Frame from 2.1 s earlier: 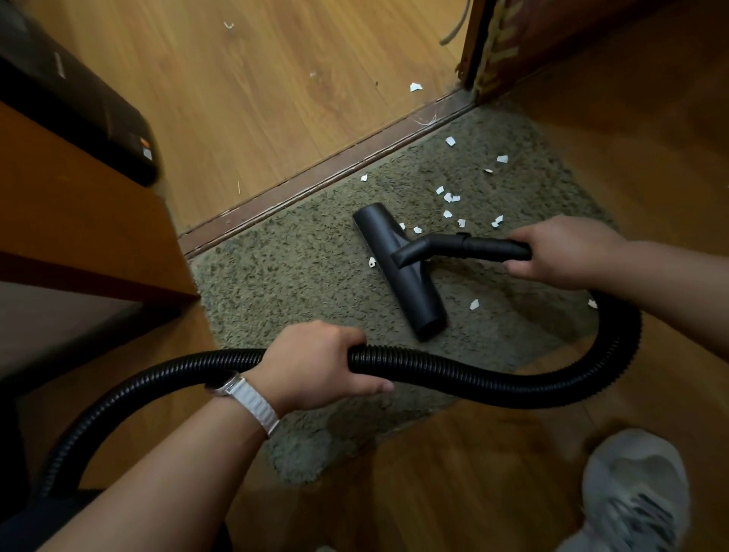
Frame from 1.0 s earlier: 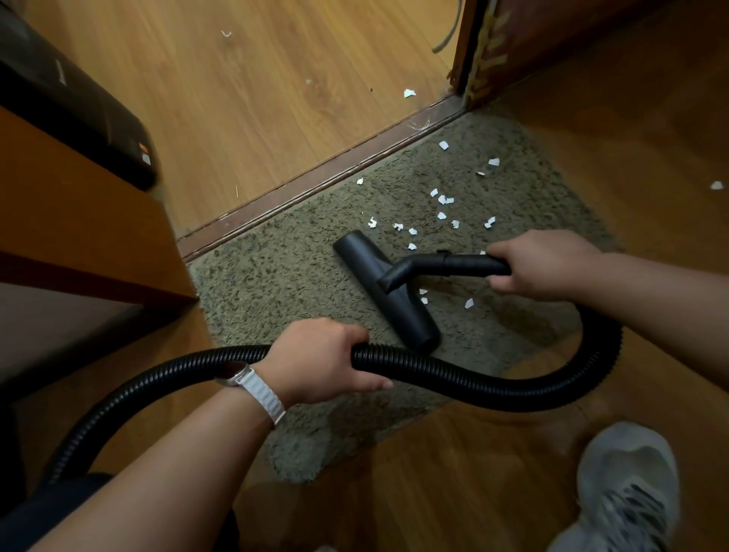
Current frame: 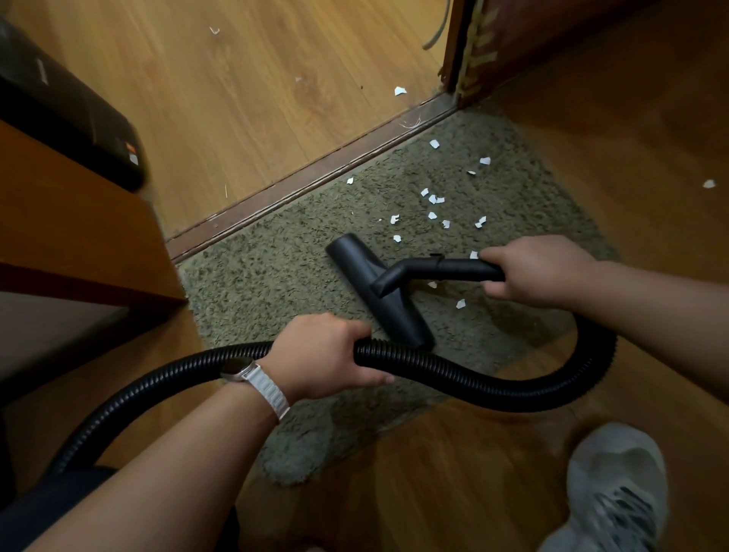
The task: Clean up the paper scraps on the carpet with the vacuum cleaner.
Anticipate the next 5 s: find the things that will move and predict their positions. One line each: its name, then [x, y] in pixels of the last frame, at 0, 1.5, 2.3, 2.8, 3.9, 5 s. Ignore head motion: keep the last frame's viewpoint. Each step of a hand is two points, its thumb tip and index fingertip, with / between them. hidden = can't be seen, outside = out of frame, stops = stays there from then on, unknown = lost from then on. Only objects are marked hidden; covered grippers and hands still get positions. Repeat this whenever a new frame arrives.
black vacuum cleaner hose with floor nozzle: [419, 267] [429, 242] [446, 225] [445, 204] [433, 210] [386, 231]
left hand: [393, 373]/[356, 345] [417, 357]/[375, 334] [412, 349]/[367, 325] [394, 338]/[350, 319] [397, 337]/[352, 320] [377, 337]/[334, 319]
right hand: [482, 281]/[495, 271] [493, 257]/[503, 251] [510, 248]/[517, 239] [508, 233]/[516, 229] [498, 230]/[507, 224] [454, 241]/[463, 234]

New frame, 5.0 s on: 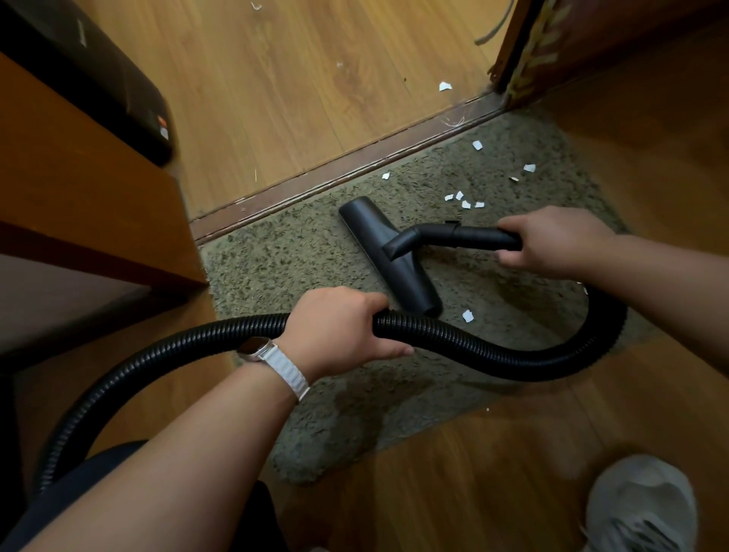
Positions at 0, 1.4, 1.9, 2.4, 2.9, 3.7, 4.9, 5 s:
black vacuum cleaner hose with floor nozzle: [429, 233] [428, 172] [452, 179] [455, 224] [493, 277] [488, 296] [527, 264] [519, 261]
left hand: [414, 344]/[369, 321] [419, 309]/[374, 301] [427, 322]/[380, 313] [448, 335]/[397, 323] [481, 381]/[432, 360] [491, 397]/[441, 370] [510, 386]/[460, 361] [506, 377]/[456, 353]
right hand: [497, 251]/[507, 243] [485, 192]/[496, 185] [506, 197]/[518, 190] [521, 229]/[527, 221] [566, 277]/[571, 268] [562, 288]/[568, 276] [598, 264]/[602, 256] [594, 261]/[599, 254]

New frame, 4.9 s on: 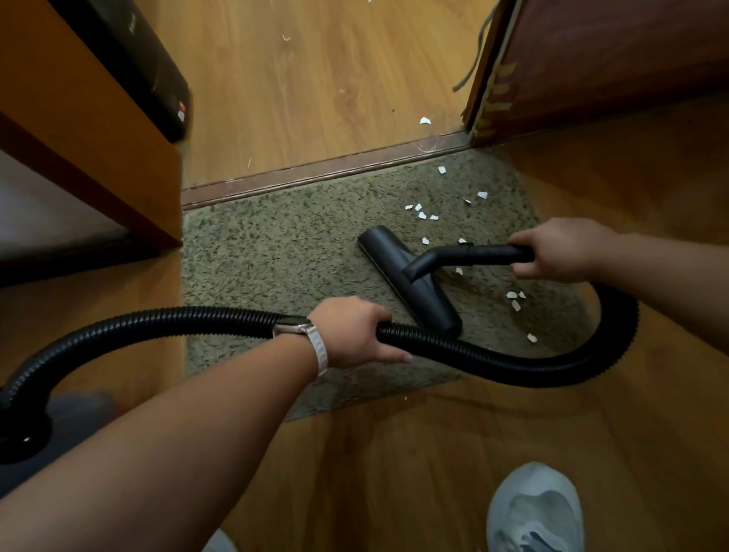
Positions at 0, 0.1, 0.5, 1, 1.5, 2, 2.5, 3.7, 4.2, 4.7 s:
black vacuum cleaner hose with floor nozzle: [447, 255] [441, 252] [465, 249] [502, 284] [633, 333] [617, 329] [610, 331] [576, 304] [615, 330] [522, 273]
left hand: [411, 355]/[376, 332] [409, 346]/[375, 325] [407, 343]/[377, 317] [426, 349]/[393, 320] [485, 394]/[447, 360] [483, 390]/[444, 356] [480, 388]/[444, 356] [472, 387]/[439, 354] [476, 394]/[441, 358] [425, 368]/[395, 331]
right hand: [511, 268]/[516, 262] [508, 265]/[514, 261] [531, 284]/[537, 281] [570, 334]/[569, 324] [689, 398]/[693, 389] [670, 396]/[678, 393] [656, 390]/[666, 394] [627, 357]/[639, 356] [666, 389]/[678, 394] [571, 321]/[587, 325]

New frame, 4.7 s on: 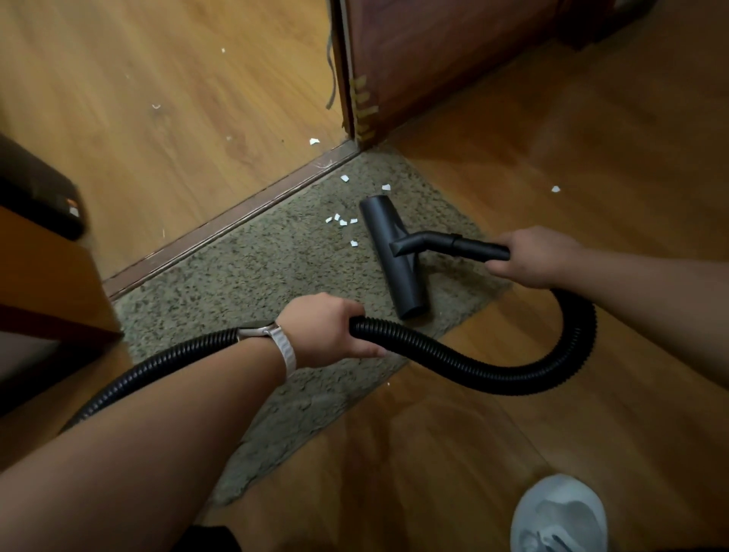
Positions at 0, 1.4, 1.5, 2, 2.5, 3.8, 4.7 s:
black vacuum cleaner hose with floor nozzle: [433, 240] [447, 237] [457, 235] [415, 247] [420, 215] [377, 221] [422, 181]
left hand: [387, 348]/[352, 328] [383, 336]/[345, 324] [383, 335]/[346, 324] [381, 329]/[341, 318] [380, 320]/[343, 313] [367, 332]/[333, 324] [366, 315]/[333, 312]
right hand: [486, 263]/[499, 262] [495, 259]/[504, 256] [503, 259]/[513, 256] [465, 260]/[472, 258] [470, 235]/[480, 233] [427, 234]/[433, 230] [465, 210]/[477, 211]

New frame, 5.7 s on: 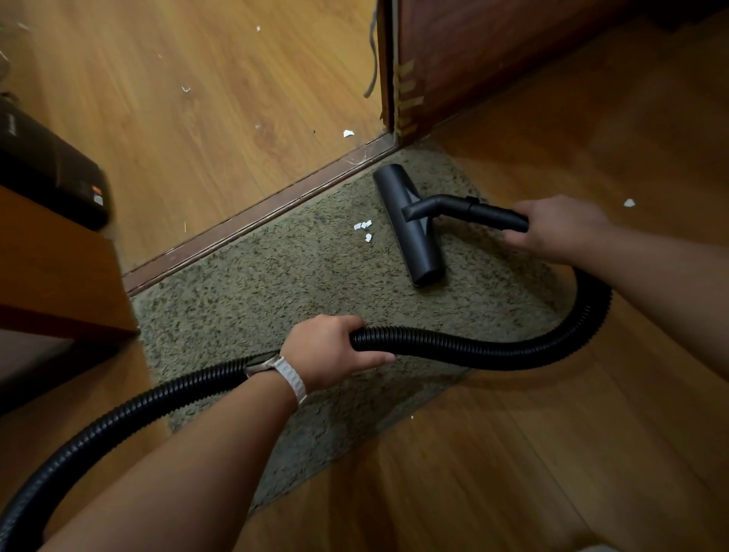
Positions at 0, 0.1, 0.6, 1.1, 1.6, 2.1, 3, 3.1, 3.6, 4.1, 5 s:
black vacuum cleaner hose with floor nozzle: [447, 205] [447, 202] [410, 228] [399, 235] [441, 226] [380, 244] [439, 217] [433, 216] [365, 225] [336, 260] [446, 223]
left hand: [394, 354]/[360, 338] [393, 353]/[360, 338] [390, 366]/[350, 351] [379, 370]/[342, 355] [385, 369]/[345, 357] [376, 373]/[341, 357] [381, 369]/[343, 355] [380, 369]/[340, 357] [362, 378]/[323, 366] [359, 385]/[324, 370] [382, 371]/[345, 359]
right hand: [503, 231]/[516, 227] [503, 230]/[515, 225] [467, 246]/[473, 242] [458, 248]/[464, 245] [500, 246]/[506, 237] [442, 254]/[449, 249] [493, 240]/[505, 232] [487, 239]/[500, 231] [420, 238]/[429, 234] [398, 261]/[405, 254] [503, 244]/[511, 234]

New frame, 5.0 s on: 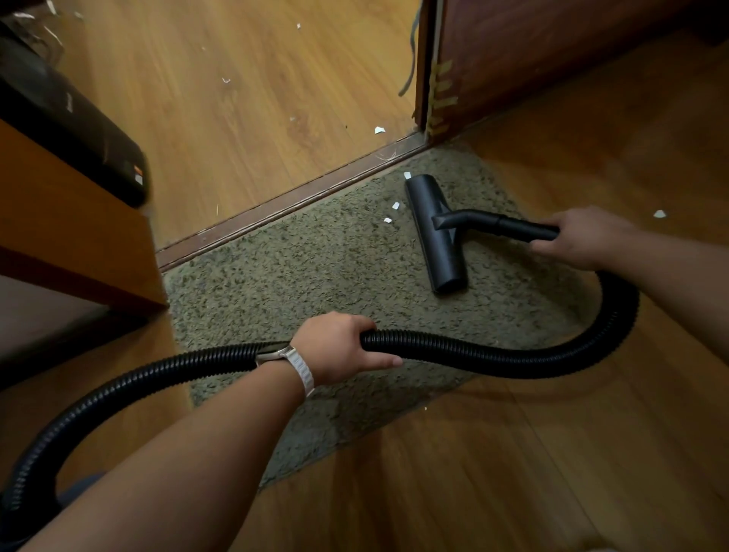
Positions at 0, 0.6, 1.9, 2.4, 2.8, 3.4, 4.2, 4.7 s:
black vacuum cleaner hose with floor nozzle: [475, 219] [438, 197] [428, 207] [424, 192] [462, 182] [382, 220] [381, 179] [388, 177]
left hand: [402, 357]/[366, 343] [394, 357]/[356, 344] [396, 358]/[356, 346] [387, 360]/[348, 350] [390, 359]/[352, 349] [386, 366]/[350, 355] [364, 356]/[330, 347] [364, 344]/[330, 337]
right hand: [529, 243]/[538, 235] [486, 225]/[497, 221] [482, 226]/[489, 218] [473, 215]/[485, 212] [507, 215]/[520, 211] [438, 231]/[445, 228] [425, 202]/[438, 199] [432, 202]/[444, 197]

